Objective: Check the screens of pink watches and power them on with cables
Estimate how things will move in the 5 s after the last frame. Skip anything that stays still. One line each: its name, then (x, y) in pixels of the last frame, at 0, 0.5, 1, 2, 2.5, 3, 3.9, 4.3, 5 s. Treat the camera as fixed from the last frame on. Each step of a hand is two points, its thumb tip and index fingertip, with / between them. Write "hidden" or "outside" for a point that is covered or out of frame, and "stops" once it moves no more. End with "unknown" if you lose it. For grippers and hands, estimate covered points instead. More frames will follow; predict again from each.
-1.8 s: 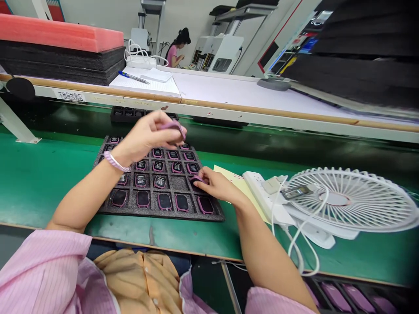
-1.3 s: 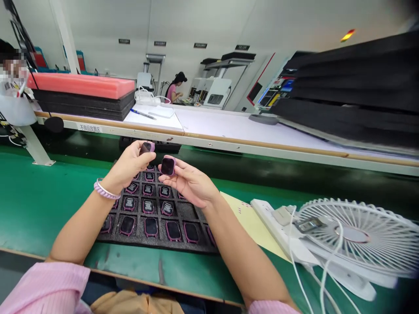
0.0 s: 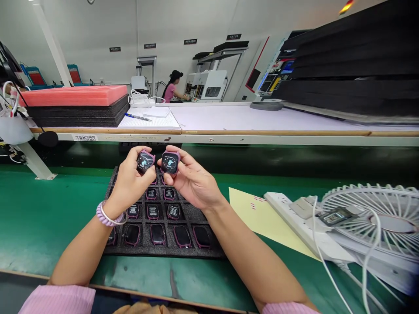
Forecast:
pink smartwatch: (145, 161) (143, 161) (143, 161) (143, 162) (144, 161) (148, 159) (155, 164) (155, 164) (158, 167)
left hand: (151, 168)/(150, 151) (152, 167)/(149, 151) (151, 167)/(149, 152) (152, 167)/(149, 151) (152, 168)/(149, 151) (152, 159)/(149, 150) (158, 168)/(154, 154) (159, 169)/(154, 154) (159, 163)/(157, 155)
right hand: (172, 163)/(166, 149) (175, 163)/(167, 149) (174, 164)/(166, 150) (176, 165)/(167, 151) (177, 165)/(167, 150) (169, 162)/(162, 154) (171, 171)/(169, 155) (170, 173)/(169, 154) (174, 159)/(171, 154)

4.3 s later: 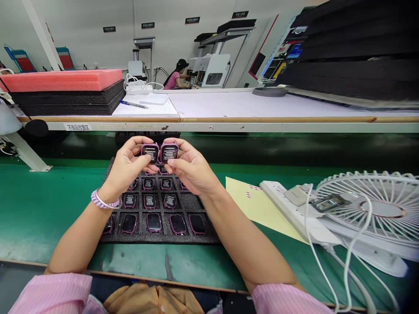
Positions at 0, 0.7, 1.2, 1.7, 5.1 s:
right hand: (166, 163)/(165, 143) (170, 147)/(167, 143) (165, 156)/(167, 143) (166, 160)/(166, 142) unknown

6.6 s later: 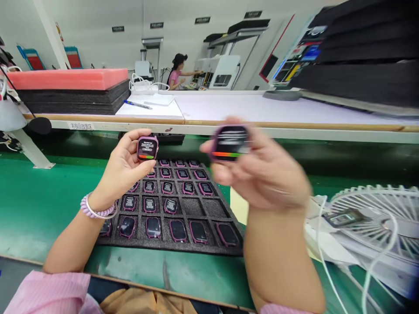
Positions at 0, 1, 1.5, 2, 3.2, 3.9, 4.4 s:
pink smartwatch: (147, 148) (157, 154) (160, 157) (159, 158) (162, 91) (160, 94) (160, 141)
pink smartwatch: (230, 144) (182, 155) (184, 156) (183, 157) (202, 85) (202, 91) (185, 143)
left hand: (160, 163)/(151, 135) (161, 161)/(157, 141) (164, 160)/(161, 143) (160, 161)/(160, 144) (167, 115)/(164, 63) (180, 115)/(165, 66) (173, 153)/(162, 119)
right hand: (216, 154)/(205, 130) (179, 165)/(176, 143) (177, 159)/(176, 146) (178, 166)/(175, 145) (207, 95)/(197, 64) (198, 110)/(192, 68) (183, 159)/(180, 127)

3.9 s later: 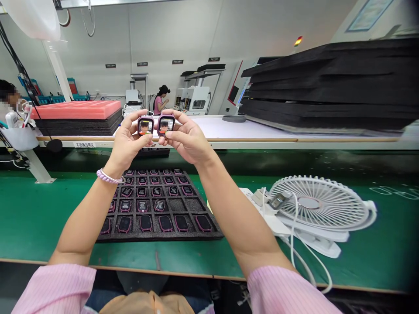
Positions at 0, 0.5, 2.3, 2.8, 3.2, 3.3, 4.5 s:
pink smartwatch: (145, 126) (147, 152) (135, 152) hidden hidden hidden (147, 161)
pink smartwatch: (166, 126) (163, 153) hidden (197, 146) (167, 156) (165, 158) (162, 161)
left hand: (156, 137)/(147, 112) (156, 159)/(148, 139) (136, 153)/(135, 141) unknown
right hand: (164, 135)/(161, 114) (162, 163)/(159, 144) unknown

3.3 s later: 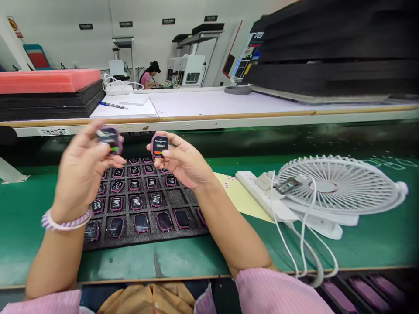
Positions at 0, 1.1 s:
right hand: (161, 153)/(157, 135) (158, 164)/(152, 140)

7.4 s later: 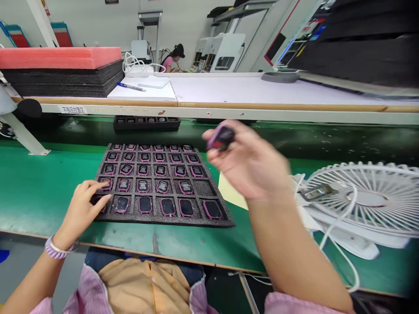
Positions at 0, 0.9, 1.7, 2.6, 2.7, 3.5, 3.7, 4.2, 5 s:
pink smartwatch: (221, 139) (204, 185) (200, 186) stops
pink smartwatch: (100, 203) (96, 204) (88, 201) (142, 139) (141, 136) (138, 137) (138, 137) (142, 190) (142, 194)
pink smartwatch: (121, 205) (121, 205) (119, 205) (184, 152) (174, 148) (153, 141) (154, 140) (165, 189) (163, 195)
left hand: (109, 194)/(107, 184) (103, 202)/(97, 197) (93, 199)/(89, 195) (153, 145)/(151, 132) (150, 142)/(149, 126) (143, 141)/(142, 124) (145, 141)/(142, 123) (146, 194)/(149, 178) (146, 197)/(147, 181)
right hand: (219, 135)/(209, 135) (201, 190)/(196, 177) (111, 210)/(120, 200) (174, 145)/(184, 145) (164, 138)/(168, 138) (152, 142)/(148, 127) (154, 139)/(148, 127) (170, 189)/(162, 178) (169, 193)/(161, 185)

